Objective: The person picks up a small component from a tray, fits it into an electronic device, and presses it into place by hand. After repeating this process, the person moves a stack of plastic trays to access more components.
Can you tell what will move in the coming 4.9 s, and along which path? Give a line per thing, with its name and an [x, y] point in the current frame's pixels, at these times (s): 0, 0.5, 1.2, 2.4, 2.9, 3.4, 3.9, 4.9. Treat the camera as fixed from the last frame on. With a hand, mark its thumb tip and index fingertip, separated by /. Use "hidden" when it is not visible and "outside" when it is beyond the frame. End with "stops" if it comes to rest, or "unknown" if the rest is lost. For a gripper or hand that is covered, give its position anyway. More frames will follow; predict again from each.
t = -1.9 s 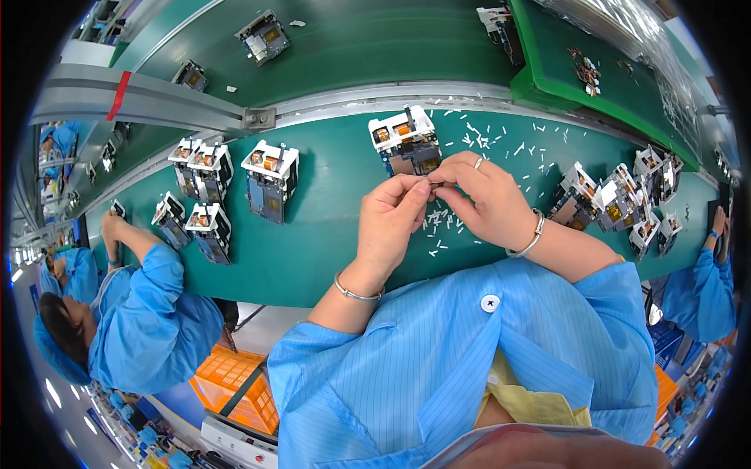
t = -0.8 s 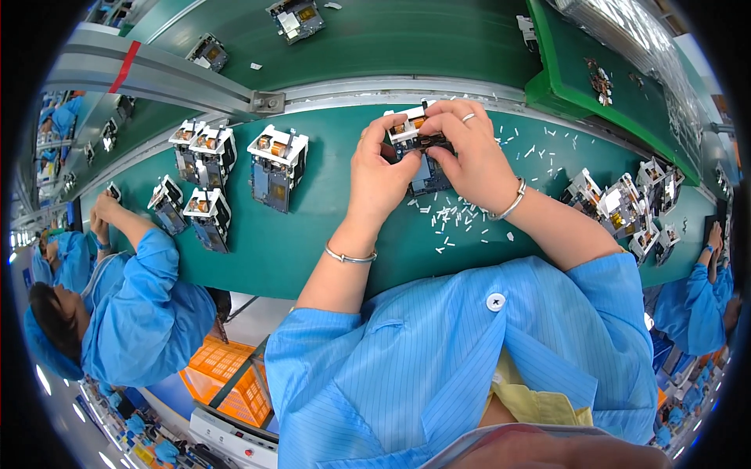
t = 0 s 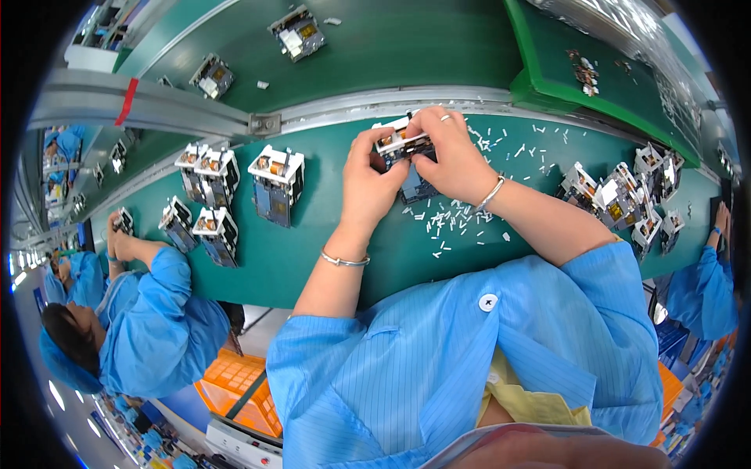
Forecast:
white-framed electronic device: [407, 157] [403, 37] [470, 30] stops
white-framed electronic device: [297, 34] [297, 34] [297, 34] [297, 34] [348, 26] [423, 145] [420, 151] [422, 152]
small flex-cable component: hidden [566, 53] [475, 164] [454, 161] [454, 149] [444, 149] [425, 150] [423, 148]
left hand: [406, 163]/[390, 133] [389, 36]/[373, 16] [472, 178]/[475, 177] [443, 159]/[453, 168] [346, 16]/[334, 11] [413, 156]/[408, 125] [421, 165]/[413, 126] [419, 158]/[415, 130]
right hand: [421, 159]/[412, 133] [570, 59]/[570, 49] [486, 163]/[476, 160] [460, 165]/[459, 156] [462, 155]/[459, 150] [456, 154]/[458, 146] [441, 151]/[438, 145] [438, 155]/[434, 137]

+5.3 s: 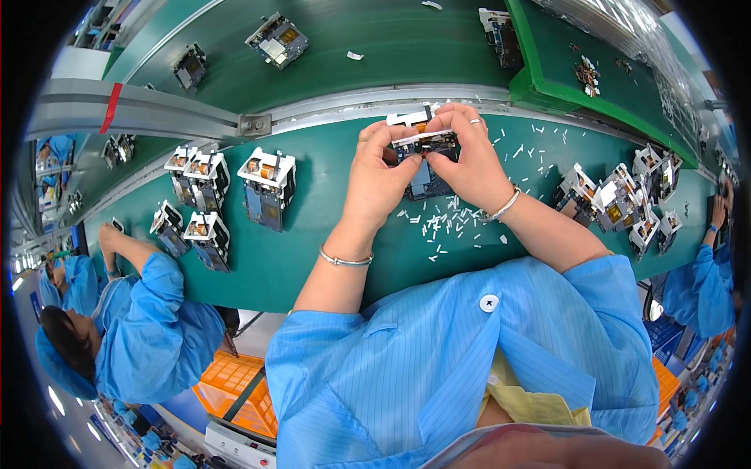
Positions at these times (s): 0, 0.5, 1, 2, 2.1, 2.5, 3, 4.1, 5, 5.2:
white-framed electronic device: [422, 152] [424, 148] [424, 148] [450, 80] [447, 39] [506, 32] stops
white-framed electronic device: [277, 41] [277, 41] [277, 41] [277, 41] [277, 41] [277, 41] [277, 41] [277, 41] [415, 71] [427, 75]
small flex-cable component: hidden hidden hidden hidden hidden hidden [467, 173] [479, 140] [449, 148] [456, 154]
left hand: [416, 158]/[412, 131] [417, 158]/[412, 132] [419, 157]/[414, 132] [405, 90]/[395, 67] [407, 50]/[398, 28] [433, 49]/[426, 24] [457, 186]/[456, 183] [409, 60]/[361, 44] [411, 95]/[379, 79] [413, 80]/[400, 61]
right hand: [433, 156]/[434, 129] [438, 153]/[436, 127] [438, 151]/[432, 127] [527, 107]/[526, 83] [569, 72]/[569, 63] [567, 46]/[564, 42] [480, 174]/[482, 160] [485, 146]/[489, 141] [460, 152]/[463, 146] [471, 158]/[470, 154]

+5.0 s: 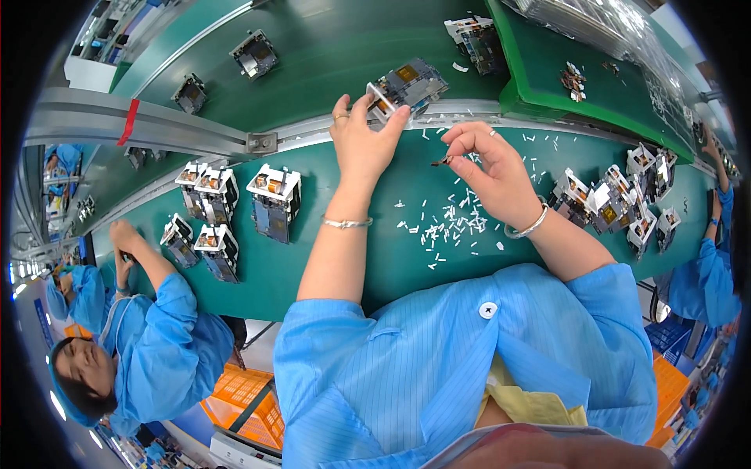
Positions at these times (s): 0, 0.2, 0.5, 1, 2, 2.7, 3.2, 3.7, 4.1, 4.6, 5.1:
white-framed electronic device: [406, 91] [417, 93] [421, 165] [416, 175] [416, 176] [413, 110] [478, 46] stops
small flex-cable component: [441, 162] [448, 167] [461, 167] [419, 172] hidden hidden hidden hidden hidden hidden hidden
small flex-cable component: hidden hidden hidden hidden hidden hidden hidden hidden [517, 125] [483, 164] [466, 178]
left hand: [406, 113]/[377, 99] [408, 98]/[395, 81] [408, 147]/[422, 131] [413, 192]/[406, 147] [414, 179]/[410, 156] [392, 118]/[382, 95] [434, 54]/[429, 27] [549, 96]/[546, 90] [516, 132]/[518, 119] [481, 169]/[473, 139] [461, 191]/[446, 149]
right hand: [452, 165]/[454, 160] [462, 170]/[461, 166] [474, 171]/[475, 165] [431, 171]/[434, 167] [430, 172]/[427, 154] [538, 122]/[541, 106] [565, 116]/[567, 104] [579, 82]/[572, 75] [559, 103]/[559, 96] [495, 168]/[491, 163] [479, 183]/[480, 172]

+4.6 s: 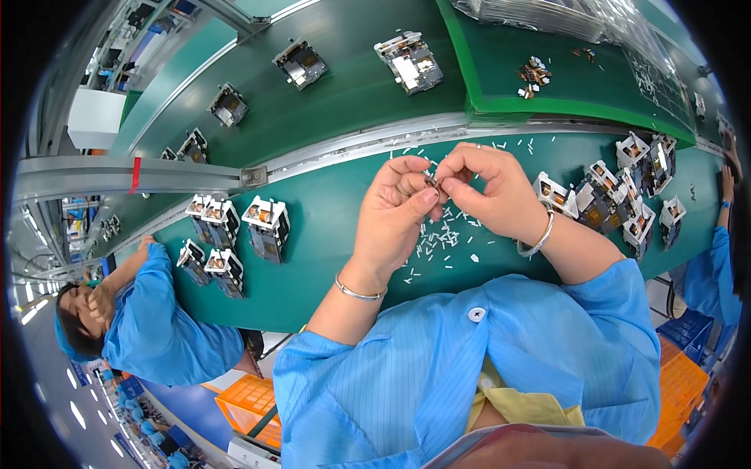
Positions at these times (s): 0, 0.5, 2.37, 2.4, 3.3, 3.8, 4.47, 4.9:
white-framed electronic device: [300, 64] [300, 64] [365, 201] [364, 201] [373, 195] [382, 180] [388, 71] [388, 71]
small flex-cable component: [433, 183] [420, 198] [394, 182] [393, 182] hidden hidden hidden hidden
small flex-cable component: hidden hidden hidden hidden hidden hidden [506, 128] [433, 210]
left hand: [430, 189]/[423, 159] [413, 211]/[401, 171] [398, 197]/[377, 161] [399, 197]/[379, 162] [392, 182]/[382, 161] [384, 183]/[375, 162] [415, 110]/[415, 104] [423, 223]/[438, 220]
right hand: [445, 185]/[441, 181] [435, 201]/[433, 191] [404, 178]/[399, 176] [403, 177]/[398, 175] [405, 179]/[396, 160] [414, 178]/[405, 147] [514, 136]/[509, 124] [446, 229]/[427, 223]

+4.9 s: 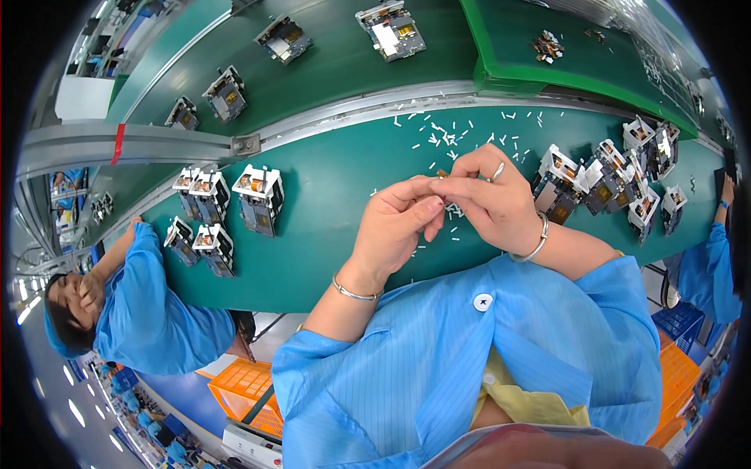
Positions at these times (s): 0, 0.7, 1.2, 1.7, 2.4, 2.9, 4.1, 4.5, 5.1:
white-framed electronic device: [283, 40] [283, 40] [283, 40] [311, 32] [399, 157] [393, 158] [392, 104] [381, 23] [402, 19]
small flex-cable component: [442, 175] [436, 181] [432, 150] [451, 159] [410, 157] [402, 151] hidden hidden hidden
small flex-cable component: hidden hidden hidden hidden hidden hidden hidden [537, 60] [490, 119]
left hand: [432, 189]/[448, 186] [433, 194]/[440, 186] [418, 150]/[433, 155] [321, 37]/[290, 23] [409, 176]/[382, 135] [406, 165]/[388, 132] [379, 115]/[362, 93] [360, 42]/[343, 12] [453, 174]/[459, 174]
right hand: [455, 196]/[438, 188] [452, 172]/[456, 166] [444, 154]/[439, 143] [458, 156]/[446, 139] [426, 158]/[419, 152] [414, 154]/[412, 149] [495, 112]/[496, 84] [544, 74]/[544, 64] [504, 116]/[500, 111]

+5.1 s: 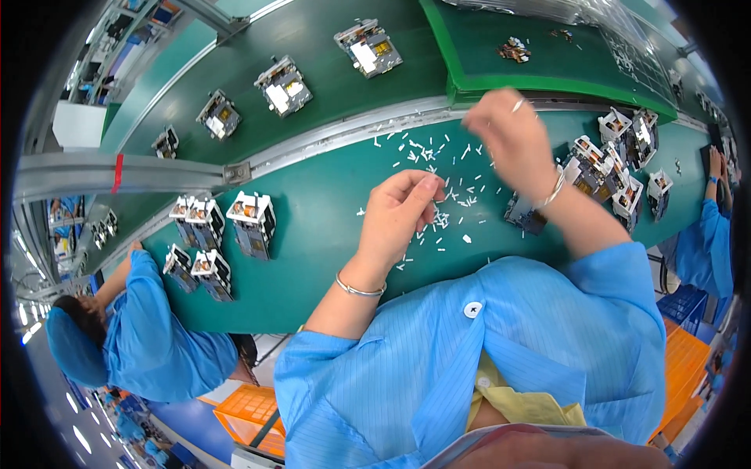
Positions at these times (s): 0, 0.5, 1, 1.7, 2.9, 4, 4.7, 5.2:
white-framed electronic device: [284, 86] [284, 86] [284, 86] [284, 86] [363, 168] [365, 169] [386, 159] [371, 45]
small flex-cable component: [465, 129] [419, 196] [411, 187] [401, 172] [395, 168] [387, 161] hidden hidden
left hand: [434, 186]/[440, 185] [412, 196]/[417, 201] [408, 196]/[410, 199] [384, 168]/[393, 175] [391, 186]/[366, 148] [386, 171]/[374, 151] [381, 170]/[371, 155] [349, 56]/[346, 33]
right hand: [477, 125]/[473, 121] [432, 200]/[429, 191] [420, 203]/[425, 193] [411, 171]/[406, 164] [406, 169]/[404, 163] [402, 164]/[396, 152] [417, 163]/[405, 129] [508, 64]/[508, 50]

